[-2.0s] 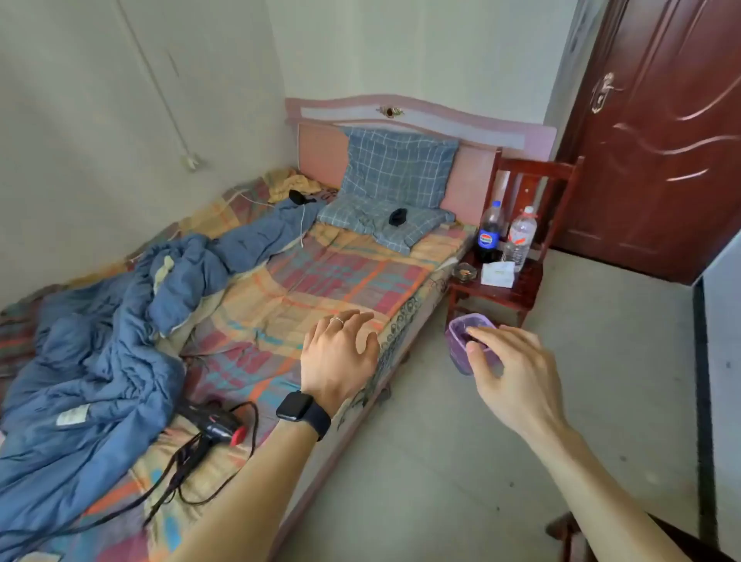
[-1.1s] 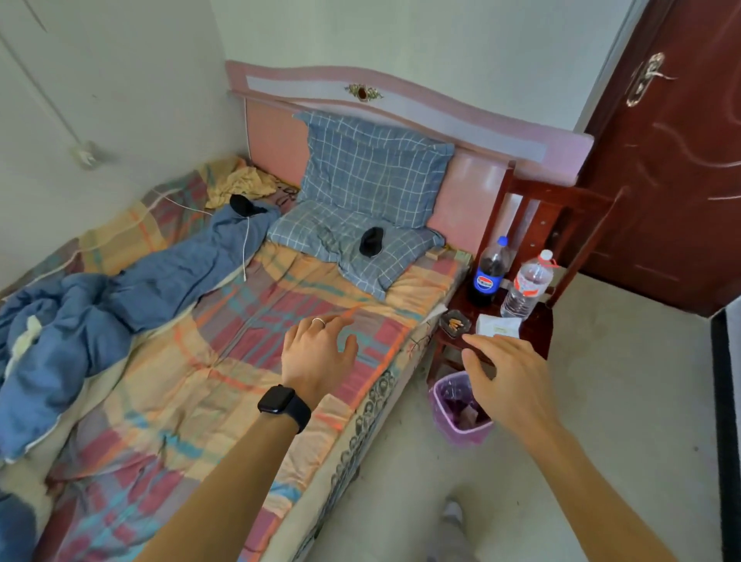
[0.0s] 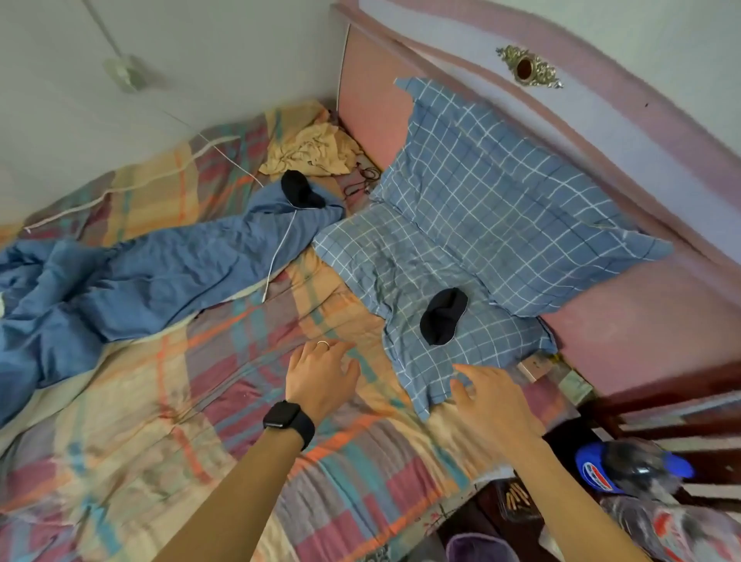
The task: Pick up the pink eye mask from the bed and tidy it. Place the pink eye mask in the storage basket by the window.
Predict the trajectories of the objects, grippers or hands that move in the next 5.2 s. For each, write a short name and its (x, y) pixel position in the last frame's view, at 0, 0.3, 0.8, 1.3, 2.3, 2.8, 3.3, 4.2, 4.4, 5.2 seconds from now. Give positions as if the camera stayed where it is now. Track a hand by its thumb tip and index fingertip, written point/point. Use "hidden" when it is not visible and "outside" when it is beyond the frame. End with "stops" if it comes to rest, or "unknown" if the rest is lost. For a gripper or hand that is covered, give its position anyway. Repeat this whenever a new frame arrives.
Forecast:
pink eye mask with black lining: (443, 315) (443, 315) (444, 312) (336, 341) outside outside outside outside outside hidden
left hand: (353, 357)/(356, 342) (391, 337)/(384, 319) (411, 359)/(407, 339) (324, 333)/(329, 327) outside outside outside outside outside unknown
right hand: (454, 381)/(455, 366) (441, 339)/(447, 322) (452, 348)/(444, 337) (356, 353)/(340, 343) (26, 484)/(1, 490) outside outside outside/(2, 514) outside unknown

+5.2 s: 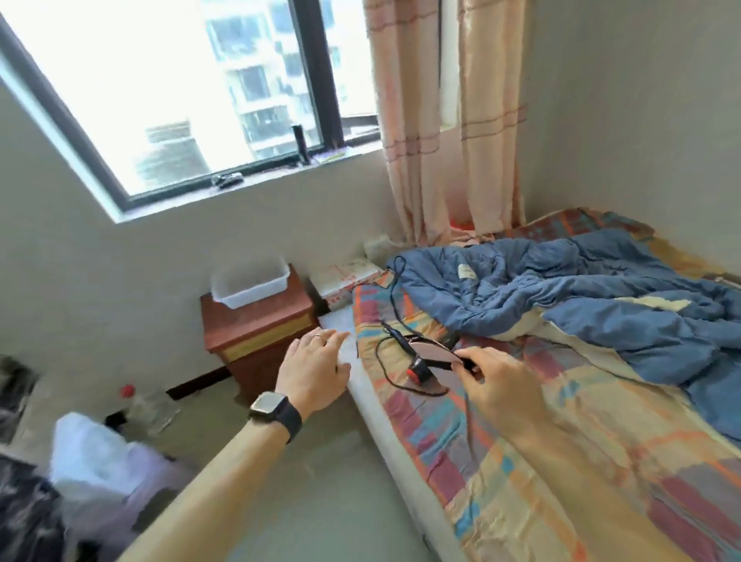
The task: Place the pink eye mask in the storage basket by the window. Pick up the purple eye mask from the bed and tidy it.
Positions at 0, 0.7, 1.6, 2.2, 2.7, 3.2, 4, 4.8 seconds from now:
pink eye mask with black lining: (438, 360) (210, 285) (231, 249) (238, 290) (242, 293) (242, 293) hidden hidden
left hand: (349, 360)/(346, 327) (133, 312)/(132, 292) (190, 269)/(187, 262) (215, 286)/(212, 277) (216, 287)/(215, 279) (276, 249)/(284, 240) (481, 521)/(557, 513) outside
right hand: (458, 368)/(458, 359) (221, 285)/(224, 278) (234, 243)/(236, 244) (240, 281)/(244, 286) (245, 279)/(250, 277) (291, 244)/(298, 242) outside outside

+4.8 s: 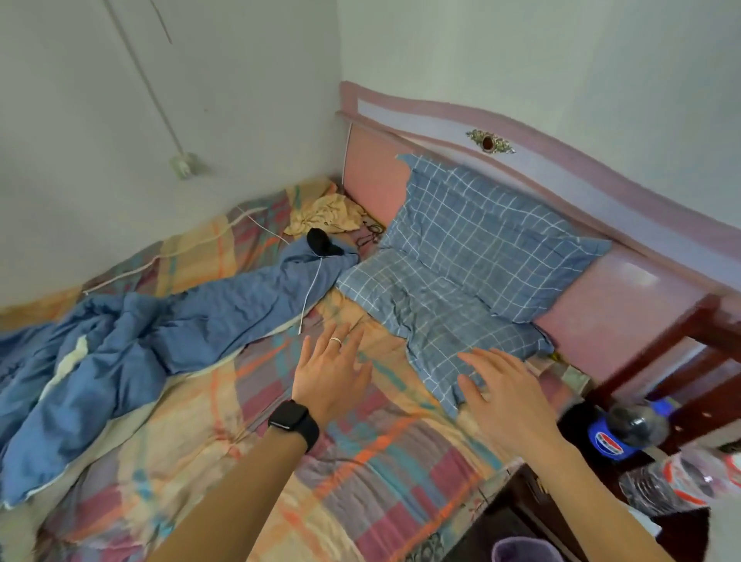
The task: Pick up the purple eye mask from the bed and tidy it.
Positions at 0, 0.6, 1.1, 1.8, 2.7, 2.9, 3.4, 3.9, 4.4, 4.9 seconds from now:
purple eye mask with black lining: (322, 243) (322, 243) (322, 243) (352, 259) (329, 368) (294, 390) (256, 396) (240, 426) (231, 425) (284, 489)
left hand: (369, 359)/(360, 321) (352, 270)/(341, 259) (355, 265)/(351, 259) (349, 250)/(352, 243) (313, 369)/(309, 368) (277, 389)/(279, 392) (233, 393)/(237, 383) (218, 422)/(227, 414) (219, 398)/(222, 392) (300, 451)/(306, 438)
right hand: (463, 376)/(462, 354) (393, 274)/(390, 269) (382, 290)/(379, 277) (376, 268)/(377, 263) (312, 387)/(313, 369) (312, 405)/(321, 408) (361, 368)/(353, 388) (338, 361)/(343, 374) (315, 447)/(284, 470) (301, 400)/(282, 402)

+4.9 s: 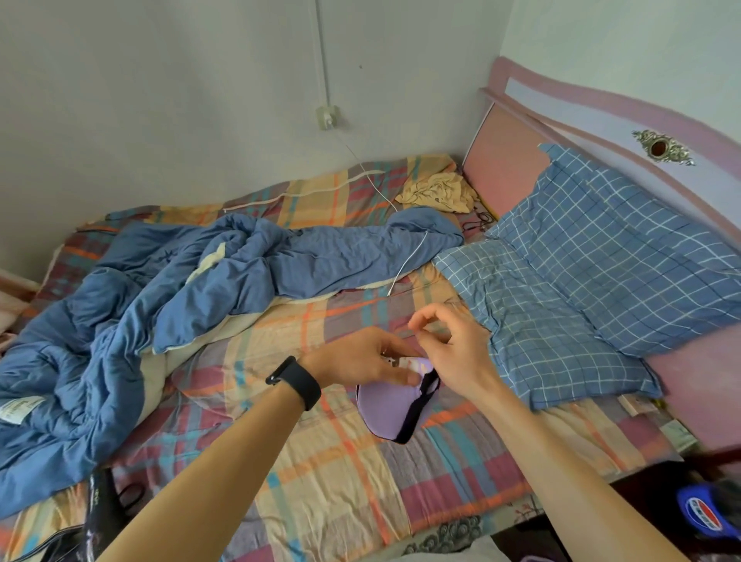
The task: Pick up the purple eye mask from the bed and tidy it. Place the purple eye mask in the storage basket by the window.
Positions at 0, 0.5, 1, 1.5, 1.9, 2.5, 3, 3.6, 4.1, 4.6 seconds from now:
purple eye mask with black lining: (391, 403) (400, 355) (401, 342) (347, 343) (289, 388) outside hidden hidden outside outside
left hand: (420, 375)/(423, 368) (406, 341)/(408, 340) (397, 323)/(395, 326) (338, 332)/(340, 329) (266, 401)/(255, 391) outside unknown
right hand: (426, 335)/(413, 330) (406, 325)/(413, 354) (396, 367)/(397, 364) (386, 389)/(368, 373) (321, 400)/(318, 412) outside unknown

